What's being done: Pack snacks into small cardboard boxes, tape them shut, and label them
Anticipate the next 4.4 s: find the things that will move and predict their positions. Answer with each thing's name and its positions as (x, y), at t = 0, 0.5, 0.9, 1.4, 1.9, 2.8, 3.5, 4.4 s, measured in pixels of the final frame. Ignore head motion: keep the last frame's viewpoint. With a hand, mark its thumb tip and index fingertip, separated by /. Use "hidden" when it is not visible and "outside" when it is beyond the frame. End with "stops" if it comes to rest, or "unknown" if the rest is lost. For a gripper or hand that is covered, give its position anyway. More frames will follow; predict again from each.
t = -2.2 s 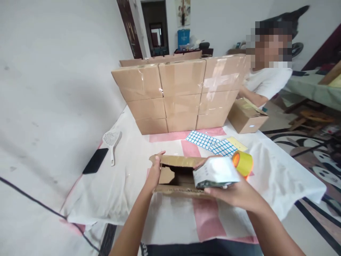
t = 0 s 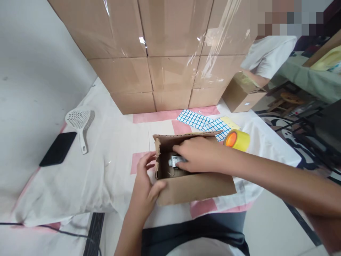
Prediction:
small taped cardboard box: (192, 173) (189, 160) (189, 159) (182, 150) (175, 148) stops
tape dispenser with yellow roll: (237, 142) (237, 142) (237, 142) (233, 151) (242, 181) (248, 202) (244, 181) (258, 188)
left hand: (157, 180)/(151, 152) (159, 165)/(145, 145) (179, 168)/(183, 154) (182, 156)/(179, 143) (238, 198)/(236, 184) (243, 194)/(230, 162) (239, 206)/(237, 210) (234, 213)/(224, 218)
right hand: (181, 163)/(183, 160) (233, 135)/(224, 131) (252, 153)/(253, 142) (234, 151)/(230, 147) unknown

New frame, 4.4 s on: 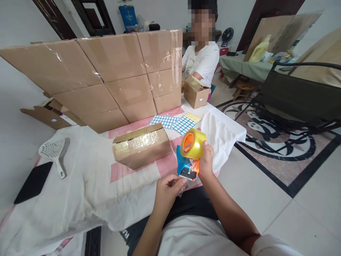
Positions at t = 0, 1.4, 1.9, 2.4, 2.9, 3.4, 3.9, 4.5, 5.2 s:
tape dispenser with yellow roll: (191, 153) (200, 132) stops
partly used label sheet with yellow backing: (186, 123) (186, 123) (186, 123) (186, 123) (186, 123) (186, 123) (180, 117) (182, 138) (188, 166)
strip of clear tape: (184, 184) (150, 171) (127, 152) (134, 143) (134, 141) (133, 143) (133, 143) hidden hidden
left hand: (186, 179)/(184, 186) (152, 177)/(143, 160) (121, 164)/(104, 152) (139, 158)/(135, 147) (138, 159)/(132, 147) (139, 158)/(133, 148) (139, 158)/(132, 148) (180, 151)/(176, 137) (183, 162)/(186, 158)
right hand: (203, 140)/(195, 147) (151, 169)/(150, 172) (127, 135)/(127, 138) (132, 134)/(134, 138) (170, 109)/(172, 105) (186, 122)/(190, 117) (180, 108)/(182, 107) (188, 141)/(190, 140) (184, 160)/(186, 162)

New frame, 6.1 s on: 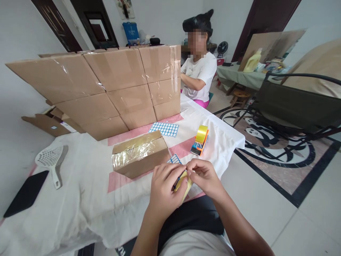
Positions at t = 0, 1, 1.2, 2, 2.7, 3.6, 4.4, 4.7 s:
small taped cardboard box: (140, 154) (140, 154) (140, 154) (140, 154) (140, 154) hidden (135, 160) (147, 151)
partly used label sheet with yellow backing: (180, 176) (179, 175) (189, 163) (181, 125) stops
small blue-edged label: hidden hidden (157, 162) (152, 160) (177, 142) (167, 149) hidden hidden
left hand: (183, 176)/(188, 170) (172, 167)/(173, 162) (154, 163)/(151, 158) (149, 163)/(144, 156) unknown
right hand: (185, 172)/(190, 176) (188, 173)/(186, 173) (202, 155)/(203, 155) (178, 136)/(179, 133) (175, 140)/(176, 144) (167, 150)/(167, 146) (158, 177)/(159, 146) (171, 166)/(174, 135)

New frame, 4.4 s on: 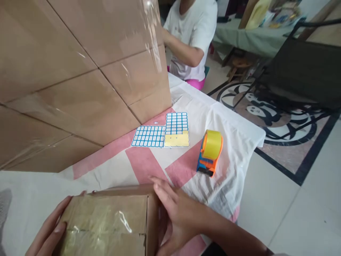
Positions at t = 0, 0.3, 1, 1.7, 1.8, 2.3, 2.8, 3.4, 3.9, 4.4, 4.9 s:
small taped cardboard box: (109, 224) (128, 199) (168, 122) (186, 85) stops
purple soft packet: hidden hidden hidden outside outside outside outside (2, 232) outside outside hidden
right hand: outside/(147, 190) (174, 242)/(170, 175) unknown

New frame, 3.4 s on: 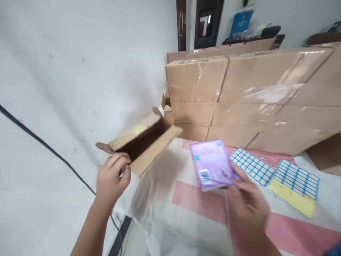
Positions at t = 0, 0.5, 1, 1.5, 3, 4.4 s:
small cardboard box with torn flap: (143, 142) (191, 195) (204, 210) (231, 235) (210, 213) (200, 193)
purple soft packet: (213, 164) (270, 222) (206, 188) (213, 204) (202, 195) (216, 192)
left hand: (128, 165)/(133, 165) (177, 203)/(175, 209) (173, 208)/(176, 205) (198, 223)/(186, 179) (190, 207)/(192, 186) (170, 202)/(167, 178)
right hand: (226, 184)/(227, 184) (331, 219)/(323, 219) (225, 171)/(224, 177) (227, 166)/(232, 175) (194, 193)/(187, 174) (252, 229)/(236, 194)

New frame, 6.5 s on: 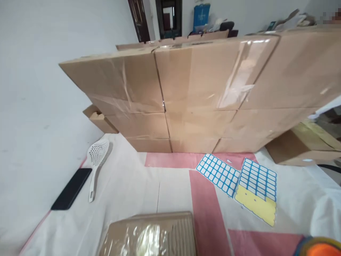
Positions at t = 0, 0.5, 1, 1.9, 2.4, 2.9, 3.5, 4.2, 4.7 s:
tape dispenser with yellow roll: (319, 247) (319, 247) (319, 247) outside outside hidden outside stops
small cardboard box with torn flap: (149, 237) (149, 237) (149, 237) (149, 237) (149, 237) (149, 237) (149, 237) (149, 237) (175, 240)
strip of clear tape: hidden hidden hidden hidden outside outside outside outside (210, 244)

